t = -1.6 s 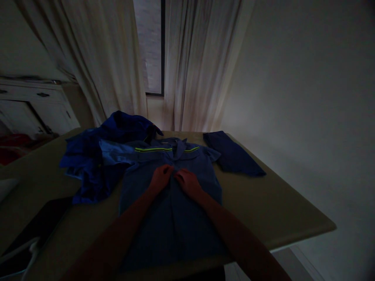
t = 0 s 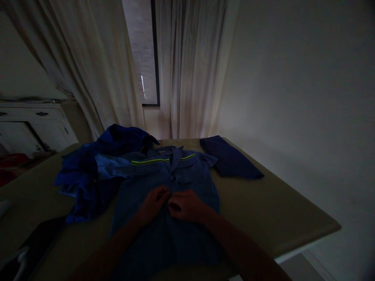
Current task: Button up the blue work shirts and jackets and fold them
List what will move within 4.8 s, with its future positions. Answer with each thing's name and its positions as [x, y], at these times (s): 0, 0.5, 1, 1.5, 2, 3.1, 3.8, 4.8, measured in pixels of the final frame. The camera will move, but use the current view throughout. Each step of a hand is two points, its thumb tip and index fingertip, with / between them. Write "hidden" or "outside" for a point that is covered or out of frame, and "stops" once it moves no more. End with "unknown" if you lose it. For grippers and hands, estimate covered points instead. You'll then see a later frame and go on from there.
blue short-sleeved work shirt with yellow stripes: [168, 201] [168, 201] [167, 200] [165, 201] [165, 203] [169, 193] stops
left hand: [170, 193]/[169, 197] [170, 190]/[169, 192] [161, 201]/[164, 196] unknown
right hand: [170, 208]/[168, 207] [169, 205]/[168, 193] [168, 209]/[169, 198] [167, 210]/[168, 199] [170, 210]/[168, 202] [213, 160]/[212, 169] [176, 187]/[175, 184] [174, 182]/[173, 178]

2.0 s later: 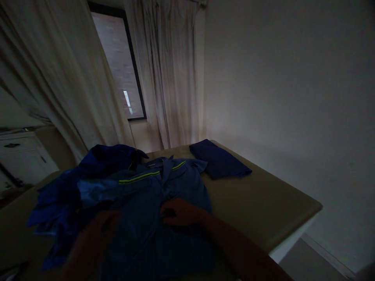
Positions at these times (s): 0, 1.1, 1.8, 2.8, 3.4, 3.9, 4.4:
blue short-sleeved work shirt with yellow stripes: [158, 219] [161, 208] stops
right hand: [163, 225]/[161, 217] [200, 165]/[201, 173] [169, 199]/[168, 196] [166, 194]/[164, 191] [164, 193]/[162, 195] [167, 191]/[169, 189] [169, 192]/[171, 190]

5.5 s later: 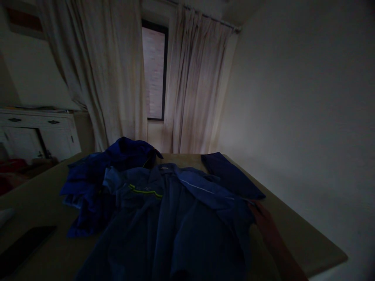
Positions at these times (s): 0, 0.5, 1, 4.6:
blue short-sleeved work shirt with yellow stripes: [171, 220] [176, 220] [170, 221] [180, 215]
right hand: [248, 201]/[244, 199] [256, 198]/[252, 197] [241, 251]/[226, 231] [192, 182]/[191, 182]

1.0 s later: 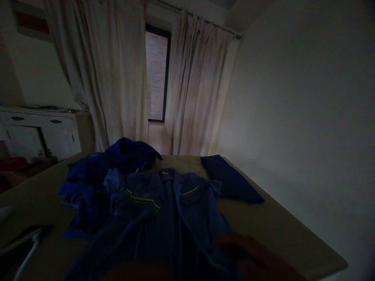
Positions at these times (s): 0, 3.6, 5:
blue short-sleeved work shirt with yellow stripes: [167, 225] [178, 219] [180, 222]
right hand: [238, 258]/[224, 237] [190, 186]/[190, 186] [183, 194]/[181, 196]

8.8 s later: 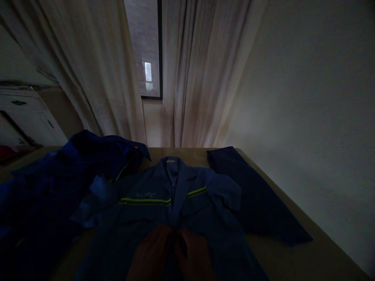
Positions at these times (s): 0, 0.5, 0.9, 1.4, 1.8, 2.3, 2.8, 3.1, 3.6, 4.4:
blue short-sleeved work shirt with yellow stripes: [171, 234] [169, 253] [170, 261] [172, 259] [170, 258] [169, 260] [170, 269] [170, 269] [170, 280] [170, 279]
left hand: [164, 239]/[170, 244] [166, 231]/[170, 236] [170, 228]/[171, 230] [167, 231]/[169, 228] [167, 231]/[169, 222] [167, 231]/[168, 233] [175, 263]/[173, 264] outside outside outside
right hand: [176, 241]/[171, 238] [176, 228]/[173, 238] [171, 232]/[172, 230] [170, 231]/[171, 229] [172, 231]/[172, 231] [176, 224]/[173, 224] outside outside outside outside

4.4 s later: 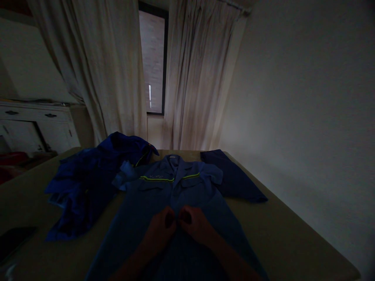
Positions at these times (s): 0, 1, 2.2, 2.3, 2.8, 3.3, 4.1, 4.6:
right hand: [180, 223]/[178, 220] [182, 219]/[181, 216] [183, 222]/[183, 223] [183, 222]/[183, 223] [185, 219]/[184, 220] [187, 216]/[185, 215] [184, 215]/[183, 216] [184, 217]/[183, 219]

